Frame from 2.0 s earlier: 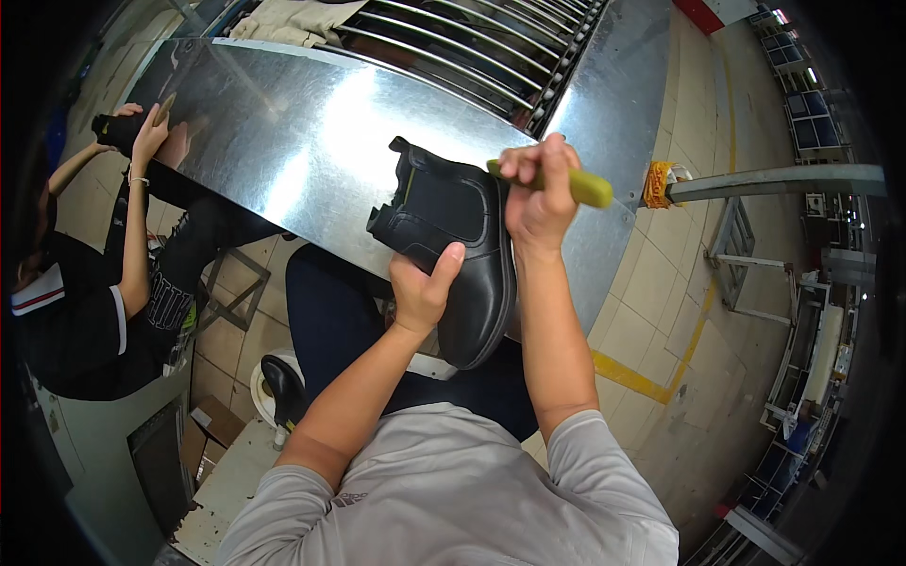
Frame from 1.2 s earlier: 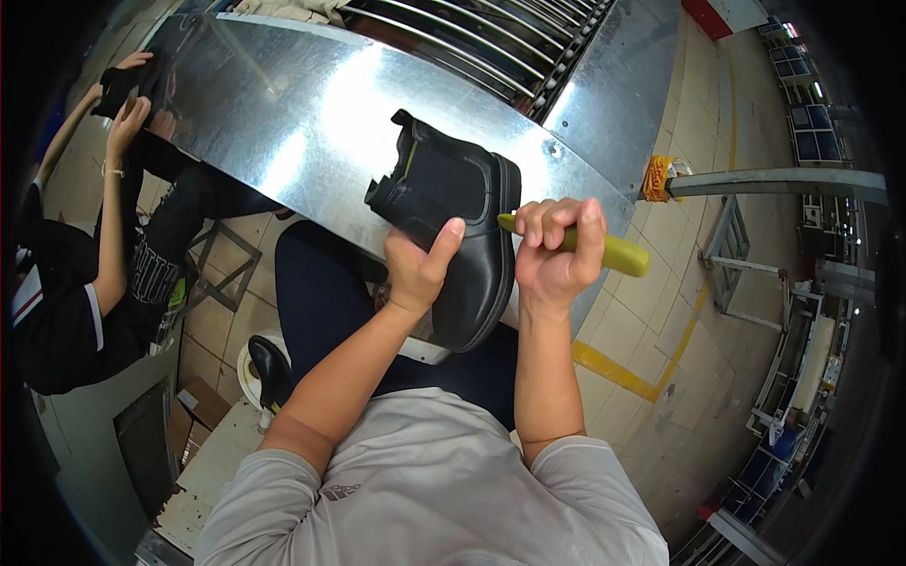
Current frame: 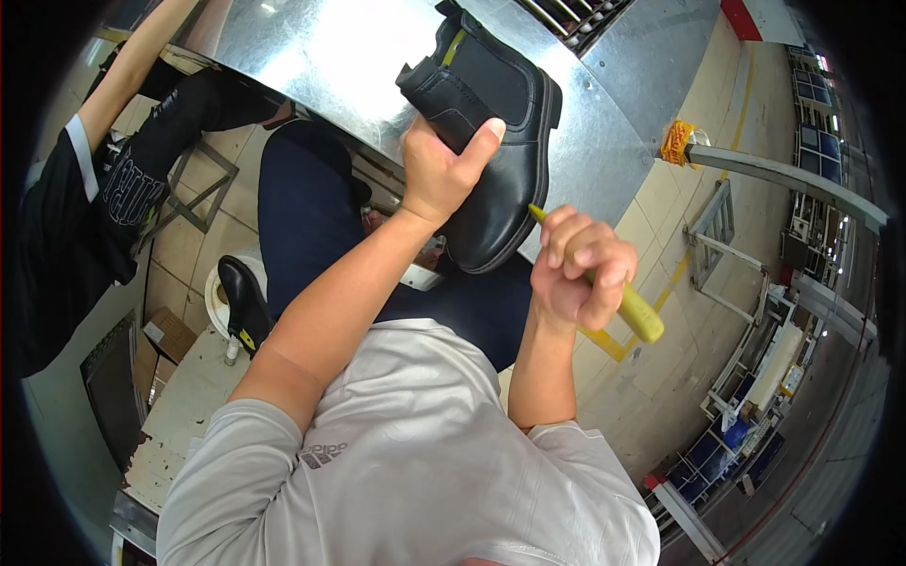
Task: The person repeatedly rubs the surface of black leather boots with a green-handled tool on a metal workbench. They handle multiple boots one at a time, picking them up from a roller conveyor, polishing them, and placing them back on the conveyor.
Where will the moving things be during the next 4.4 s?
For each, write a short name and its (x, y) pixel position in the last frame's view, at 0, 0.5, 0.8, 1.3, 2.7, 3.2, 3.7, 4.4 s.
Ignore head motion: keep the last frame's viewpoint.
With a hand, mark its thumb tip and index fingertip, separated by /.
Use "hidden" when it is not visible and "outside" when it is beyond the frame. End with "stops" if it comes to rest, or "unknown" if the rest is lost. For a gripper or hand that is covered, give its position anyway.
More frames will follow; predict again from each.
black leather ankle boot: (488, 134) (489, 129) (485, 127) (489, 130) (367, 149) (337, 181) (345, 201) (370, 205)
olive-green flat rubbing tool: (600, 275) (542, 339) (556, 308) (579, 261) (578, 209) (530, 144) (501, 116) (559, 110)
left hand: (497, 126)/(483, 111) (498, 117)/(483, 103) (495, 111)/(475, 98) (495, 113)/(479, 102) (367, 167)/(354, 121) (333, 224)/(317, 156) (331, 227)/(320, 179) (350, 230)/(370, 191)
right hand: (621, 273)/(583, 263) (523, 326)/(501, 319) (582, 289)/(586, 257) (637, 262)/(627, 223) (610, 180)/(607, 158) (555, 97)/(522, 114) (513, 70)/(490, 91) (551, 70)/(515, 72)

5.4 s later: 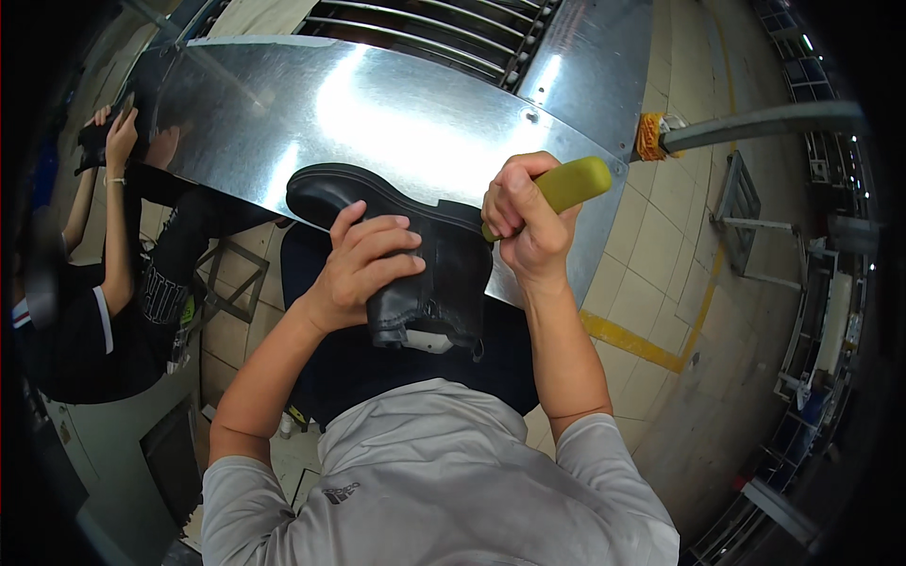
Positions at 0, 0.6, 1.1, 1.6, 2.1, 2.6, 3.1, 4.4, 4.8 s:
black leather ankle boot: (408, 252) (375, 236) (371, 236) (354, 153) (362, 176) (365, 172) (374, 177) (389, 168) (357, 198)
olive-green flat rubbing tool: (548, 197) (388, 118) (285, 110) outside (560, 217) (521, 199) (519, 200) (539, 174) (553, 196)
left hand: (409, 289)/(417, 264) (420, 303)/(436, 278) (425, 287)/(441, 271) (384, 174)/(353, 133) (403, 262)/(407, 219) (437, 228)/(439, 157) (446, 228)/(443, 162) (429, 243)/(413, 179) (316, 232)/(286, 185)
right hand: (509, 174)/(504, 179) (345, 106)/(358, 123) (249, 114)/(266, 124) outside (552, 178)/(536, 166) (527, 164)/(525, 168) (517, 165)/(519, 169) (532, 139)/(507, 144) (548, 158)/(520, 177)

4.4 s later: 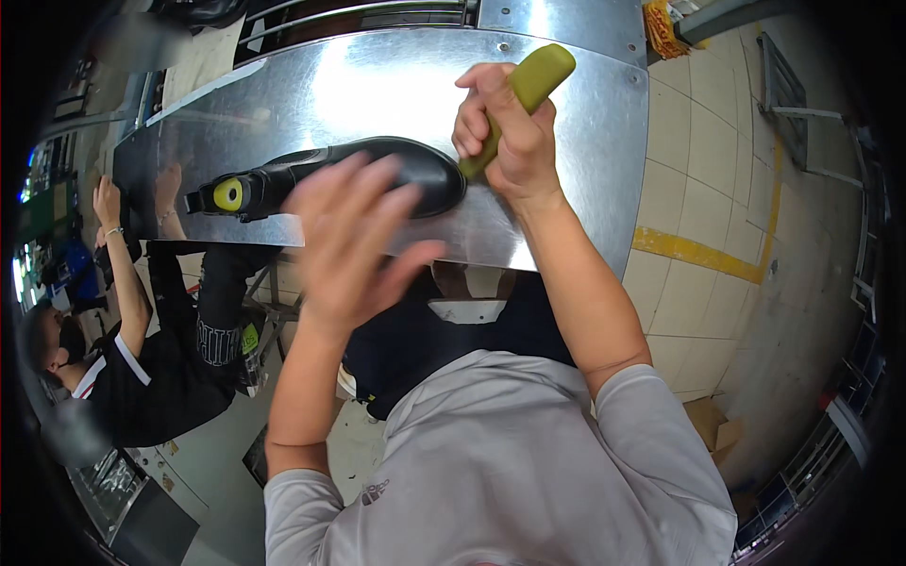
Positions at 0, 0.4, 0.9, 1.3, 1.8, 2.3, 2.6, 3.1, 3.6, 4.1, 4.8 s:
black leather ankle boot: (328, 178) (350, 195) (374, 247) (359, 235) (258, 538) outside outside hidden hidden hidden hidden
black leather ankle boot: (201, 11) (201, 11) (201, 11) (201, 11) (201, 11) (201, 11) (201, 11) (201, 11) (201, 11) (201, 28) (190, 64)
olive-green flat rubbing tool: (517, 109) (543, 131) (529, 133) (466, 196) (514, 57) (499, 72) (537, 49) (534, 83) (416, 178) (426, 165) (423, 166)
left hand: (411, 235)/(354, 181) (318, 248)/(273, 215) (373, 308)/(353, 288) (386, 281)/(364, 271) (278, 560)/(275, 548) outside outside outside (165, 250)/(139, 250) (215, 30)/(198, 46) (186, 76)/(205, 54)
right hand: (487, 70)/(465, 86) (514, 87)/(494, 120) (505, 94)/(491, 131) (471, 143)/(444, 174) (492, 20)/(482, 32) (476, 39)/(472, 47) (504, 27)/(499, 35) (513, 47)/(502, 49) (404, 169)/(395, 145) (392, 175)/(404, 133) (392, 165)/(407, 124)

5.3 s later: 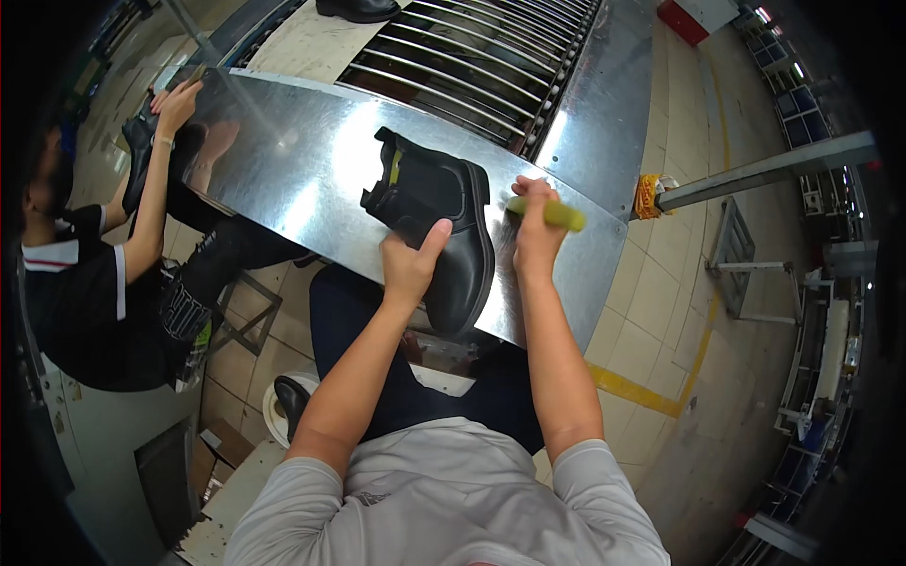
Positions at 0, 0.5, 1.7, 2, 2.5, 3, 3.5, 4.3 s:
olive-green flat rubbing tool: (546, 212) (526, 139) (519, 154) (519, 172) (536, 175) (519, 144) (527, 124) (519, 130)
left hand: (441, 223)/(436, 220) (446, 232)/(442, 226) (453, 236)/(445, 224) (453, 237)/(444, 223) (450, 234)/(444, 224) (450, 237)/(443, 228) stops
right hand: (536, 183)/(526, 183) (544, 102)/(520, 114) (526, 122)/(510, 154) (521, 143)/(507, 167) (543, 144)/(530, 172) (513, 109)/(502, 128) (520, 85)/(517, 98) (523, 90)/(512, 106)

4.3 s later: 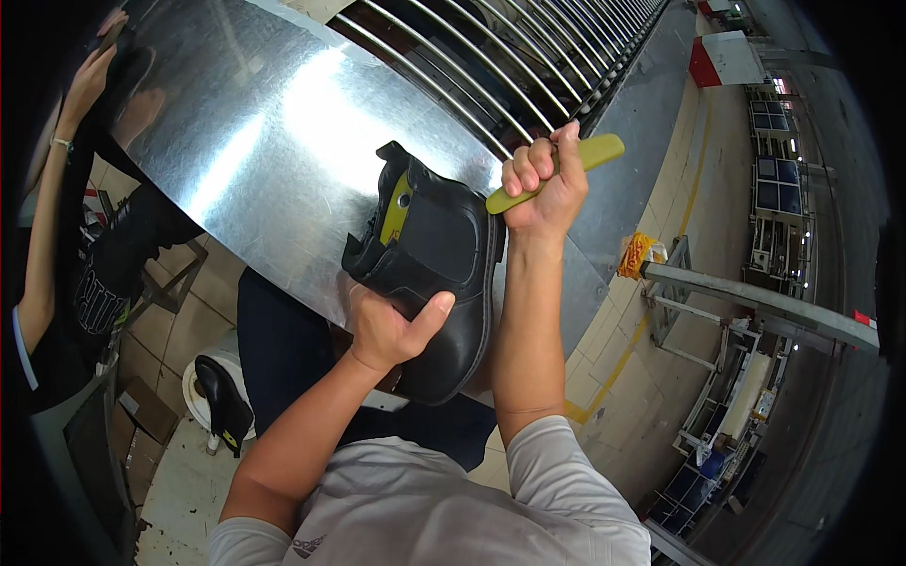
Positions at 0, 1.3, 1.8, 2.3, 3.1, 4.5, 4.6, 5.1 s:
black leather ankle boot: (435, 266) (438, 267) (436, 266) (435, 273) (390, 293) (320, 364) (322, 359) (343, 387)
olive-green flat rubbing tool: (555, 173) (590, 237) (572, 204) (566, 348) (423, 470) (482, 325) stops
left hand: (449, 296)/(437, 265) (449, 284)/(438, 270) (447, 287)/(438, 279) (448, 279)/(433, 267) (382, 327)/(371, 283) (319, 394)/(299, 355) (319, 392)/(299, 353) (326, 399)/(319, 363)
right hand: (581, 128)/(559, 140) (631, 208)/(591, 200) (606, 173)/(560, 184) (590, 327)/(538, 334) (387, 466)/(389, 455) (491, 285)/(466, 309) (500, 285)/(473, 306) (492, 290)/(468, 314)

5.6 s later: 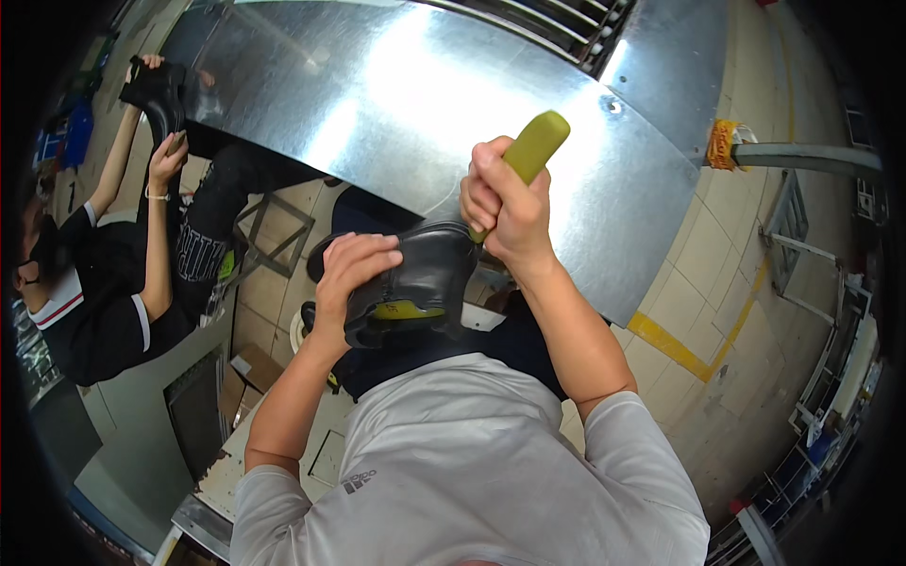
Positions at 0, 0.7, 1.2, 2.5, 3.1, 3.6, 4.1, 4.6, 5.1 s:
black leather ankle boot: (408, 277) (495, 242) (477, 242) (485, 205) (438, 178) (448, 173) (450, 155) (435, 147) (432, 146)
olive-green flat rubbing tool: (520, 173) (653, 214) (517, 134) (590, 61) (492, 220) (634, 195) (599, 177) (601, 163) (584, 116)
left hand: (402, 297)/(398, 258) (488, 277)/(510, 245) (490, 290)/(514, 273) (524, 287)/(540, 236) (496, 128)/(507, 122) (367, 239)/(346, 165) (518, 198)/(547, 124) (522, 199)/(533, 137) (528, 200)/(532, 141)
right hand: (479, 152)/(481, 173) (631, 183)/(619, 197) (467, 132)/(484, 149) (543, 33)/(557, 56) (476, 188)/(470, 201) (636, 161)/(629, 154) (616, 145)/(609, 143) (597, 123)/(597, 131) (563, 84)/(566, 92)

